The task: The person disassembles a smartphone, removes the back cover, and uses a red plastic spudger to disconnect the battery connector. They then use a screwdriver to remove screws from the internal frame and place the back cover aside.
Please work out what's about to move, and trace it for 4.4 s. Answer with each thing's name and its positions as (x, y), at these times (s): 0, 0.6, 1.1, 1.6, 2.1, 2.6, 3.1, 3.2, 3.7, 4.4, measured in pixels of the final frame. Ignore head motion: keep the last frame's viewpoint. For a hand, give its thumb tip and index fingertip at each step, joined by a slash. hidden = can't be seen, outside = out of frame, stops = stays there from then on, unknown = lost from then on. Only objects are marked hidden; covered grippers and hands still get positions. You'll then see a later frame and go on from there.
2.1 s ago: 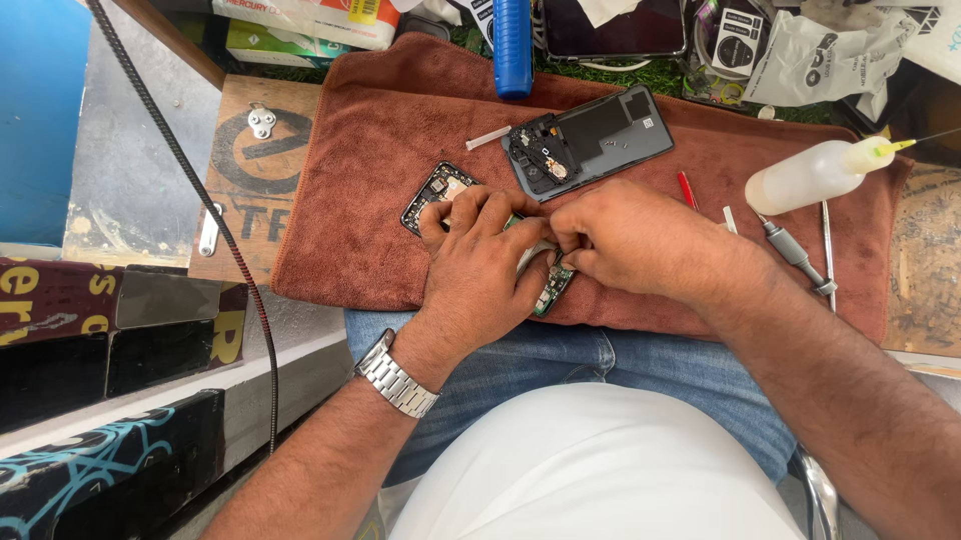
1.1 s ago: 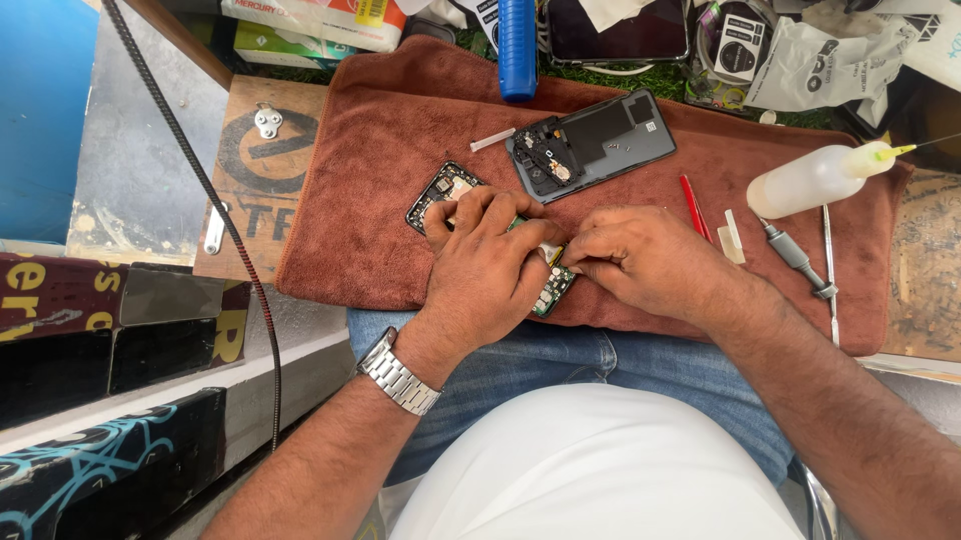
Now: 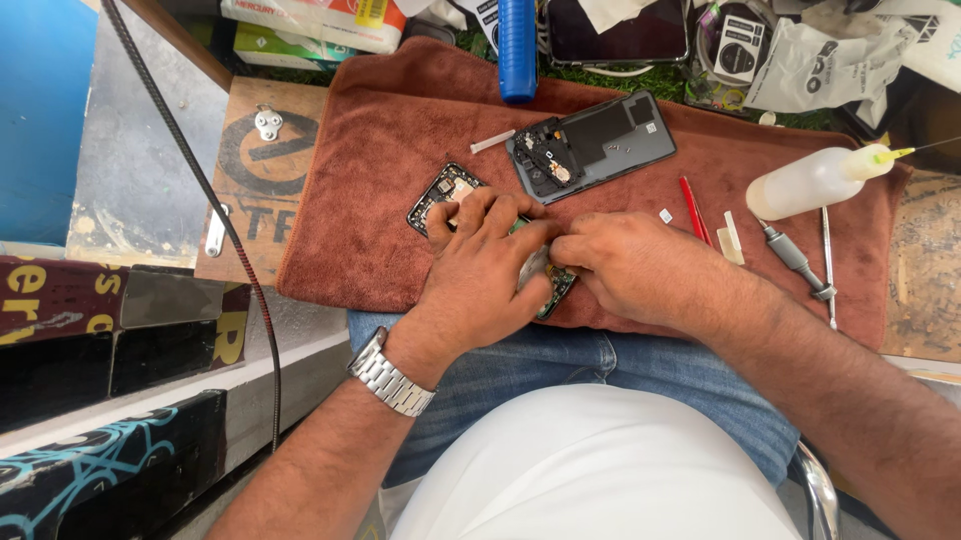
opened smartphone with exposed battery: (494, 240) (489, 268) (563, 309) (756, 404) (817, 441) (814, 450) (841, 457) (843, 457) (869, 453) (852, 457)
left hand: (541, 280)/(553, 232) (527, 331)/(546, 239) (648, 348)/(610, 244) (891, 383)/(833, 333) (861, 388)/(839, 360) (863, 391)/(819, 386) (839, 388)/(852, 355) (841, 390)/(858, 362) (890, 370)/(905, 328) (890, 383)/(908, 347)
right hand: (586, 269)/(574, 271) (574, 281)/(574, 260) (638, 305)/(618, 268) (846, 355)/(811, 292) (870, 386)/(851, 322) (862, 382)/(862, 333) (916, 382)/(862, 310) (921, 382)/(864, 311) outside (901, 403)/(924, 380)

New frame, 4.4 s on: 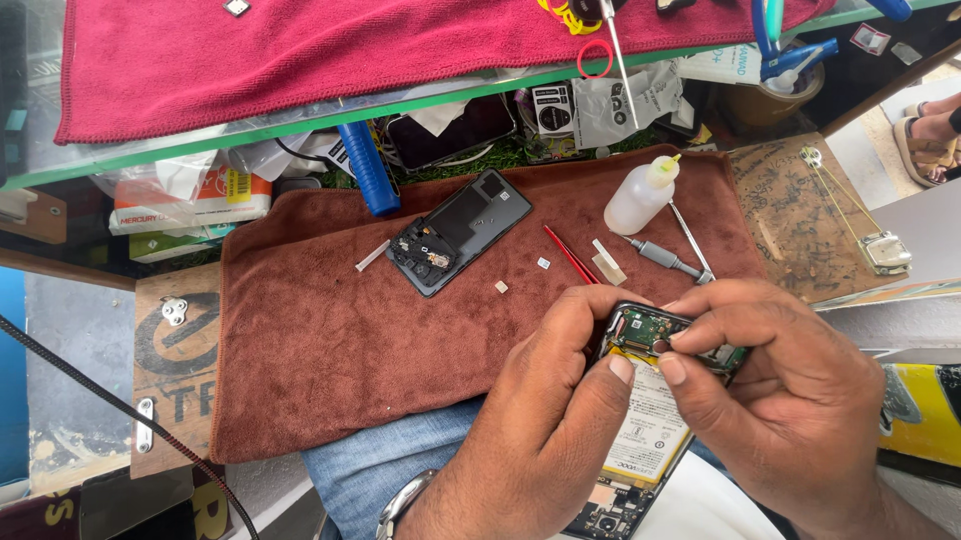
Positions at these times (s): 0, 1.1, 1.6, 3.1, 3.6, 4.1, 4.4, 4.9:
opened smartphone with exposed battery: (646, 428) (642, 424) (613, 408) (464, 341) (448, 347) (388, 369) (389, 358) (385, 366)
red tweezers: (574, 258) (574, 258) (574, 258) (604, 243) (622, 318) (589, 343) (526, 344) (462, 199)
dark gray phone back cover: (459, 233) (459, 233) (459, 233) (459, 233) (459, 233) (459, 233) (459, 233) (433, 244)
black motherboard shield with flap: (426, 251) (426, 251) (426, 251) (426, 251) (426, 251) (426, 251) (426, 251) (389, 251)
left hand: (625, 362)/(643, 322) (656, 410)/(662, 358) (607, 351)/(610, 330) (520, 328)/(515, 281) (544, 384)/(499, 323) (428, 466)/(440, 403) (416, 450)/(415, 391) (435, 444)/(427, 378)
right hand: (679, 363)/(686, 338) (671, 385)/(660, 332) (631, 340)/(639, 310) (603, 276)/(603, 271) (581, 314)/(587, 302) (546, 352)/(545, 337) (487, 359)/(481, 345) (461, 274)/(426, 210)

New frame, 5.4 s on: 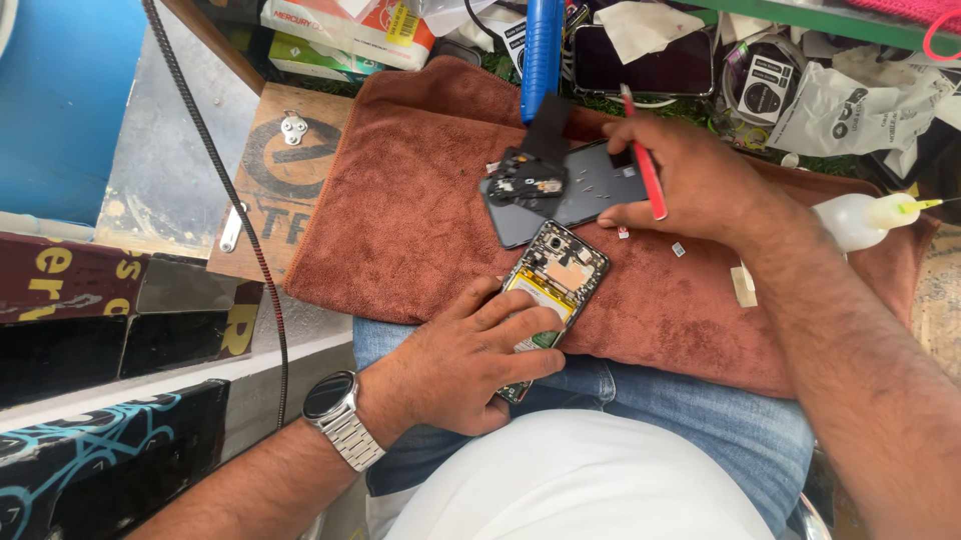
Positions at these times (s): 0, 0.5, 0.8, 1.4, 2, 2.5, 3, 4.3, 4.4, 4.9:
opened smartphone with exposed battery: (538, 307) (547, 313) (550, 310) (603, 278) (648, 273) (651, 277) (660, 248) (644, 240) (642, 241) (636, 239)
red tweezers: (644, 154) (673, 222) (717, 250) (748, 282) outside (951, 398) (707, 371) (708, 258) (703, 249) (666, 234)
small red and white SIM card: (623, 233) (615, 238) (632, 249) (666, 271) outside hidden hidden hidden hidden hidden
left hand: (499, 412)/(554, 371) (504, 411)/(561, 371) (506, 406)/(566, 365) (573, 374)/(622, 322) (627, 375)/(666, 321) (614, 361)/(635, 262) (586, 326)/(588, 280) (568, 297)/(571, 283) stops
right hand: (604, 229)/(615, 150) (628, 232)/(652, 222) (672, 258)/(690, 246) (686, 278)/(707, 277) outside (909, 401)/(849, 329) (654, 345)/(672, 331) (686, 266)/(669, 256) (674, 254)/(664, 230) (636, 257)/(643, 227)

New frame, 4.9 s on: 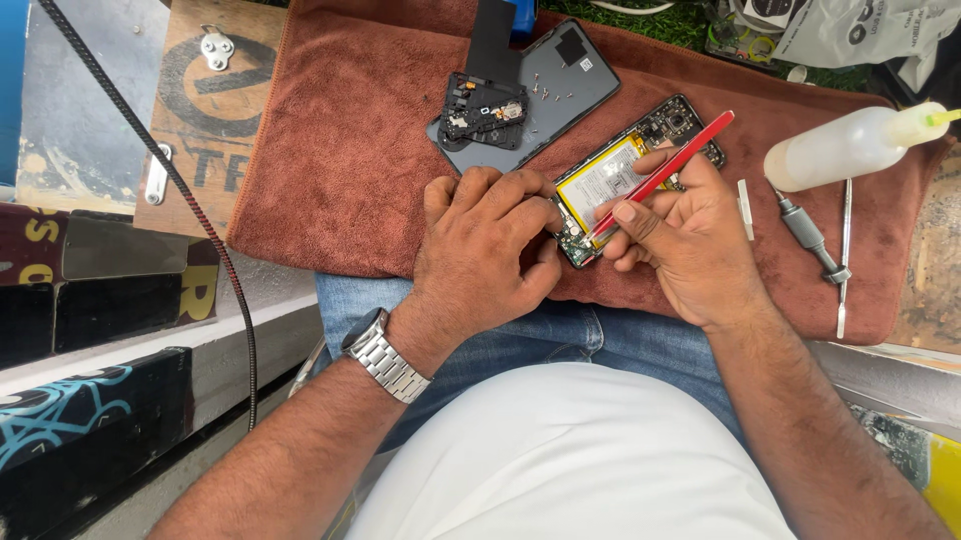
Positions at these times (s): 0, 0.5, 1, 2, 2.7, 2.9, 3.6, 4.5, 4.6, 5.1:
red tweezers: (662, 174) (655, 171) (657, 171) (658, 175) (666, 177) (670, 176) (673, 191) (670, 186) (667, 184) (694, 187)
left hand: (548, 248)/(548, 232) (546, 248)/(548, 232) (546, 250)/(549, 233) (548, 249)/(551, 232) (562, 266)/(565, 256) stops
right hand: (626, 202)/(635, 166) (617, 203)/(624, 177) (615, 200)/(624, 179) (613, 207)/(623, 186) (619, 204)/(631, 185) (620, 205)/(633, 187) (623, 215)/(640, 194) (620, 210)/(640, 191) (615, 210)/(635, 190) (648, 202)/(664, 186)

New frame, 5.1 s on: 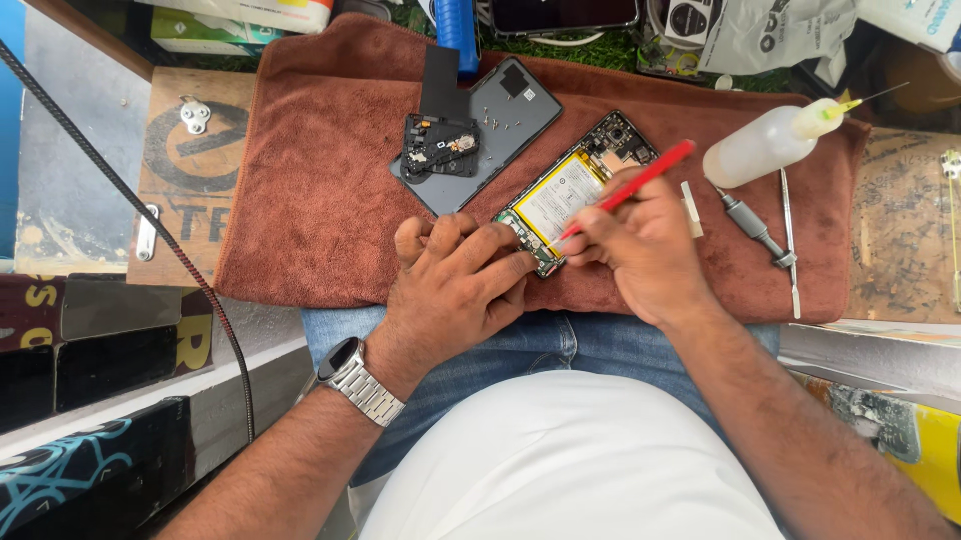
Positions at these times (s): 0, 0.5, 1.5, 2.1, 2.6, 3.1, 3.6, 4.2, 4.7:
red tweezers: (628, 189) (630, 317) (623, 315) (623, 313) (613, 321) (617, 320) stops
right hand: (589, 209)/(602, 192) (589, 302)/(612, 302) (582, 297)/(605, 297) (580, 294)/(603, 293) (572, 299)/(591, 304) (573, 299)/(596, 303) (580, 296)/(606, 298) stops

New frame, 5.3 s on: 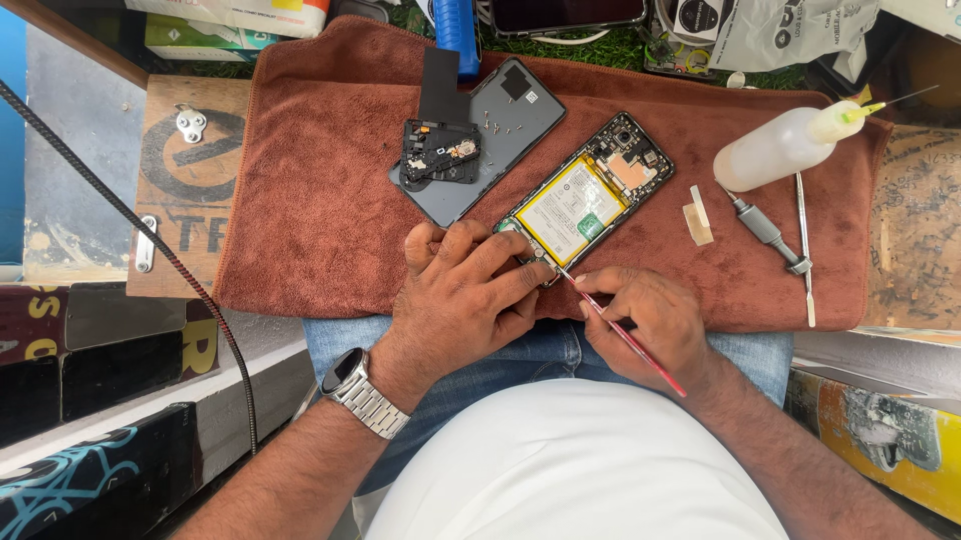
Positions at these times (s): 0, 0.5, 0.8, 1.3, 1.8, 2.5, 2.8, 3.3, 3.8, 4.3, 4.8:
red tweezers: (623, 333) (630, 302) (621, 279) (621, 263) (617, 269) (608, 275) (605, 283) (637, 316) (632, 316) (652, 287) (633, 322)
left hand: (537, 296)/(542, 276) (536, 293)/(541, 275) (532, 290)/(541, 277) (534, 292)/(535, 277) (535, 293)/(536, 275) (533, 301)/(537, 277) (537, 294)/(538, 273) (536, 285)/(540, 269) (538, 282)/(539, 269) (539, 282)/(540, 269) (538, 289)/(537, 250)
right hand: (583, 309)/(605, 317) (577, 269)/(591, 263) (566, 266)/(584, 258) (569, 263)/(606, 262) (570, 260)/(601, 263) (570, 263)/(599, 264) (572, 265)/(603, 264) (589, 281)/(576, 265) (580, 285)/(572, 265) (593, 269)/(579, 259) (595, 273)/(583, 260)

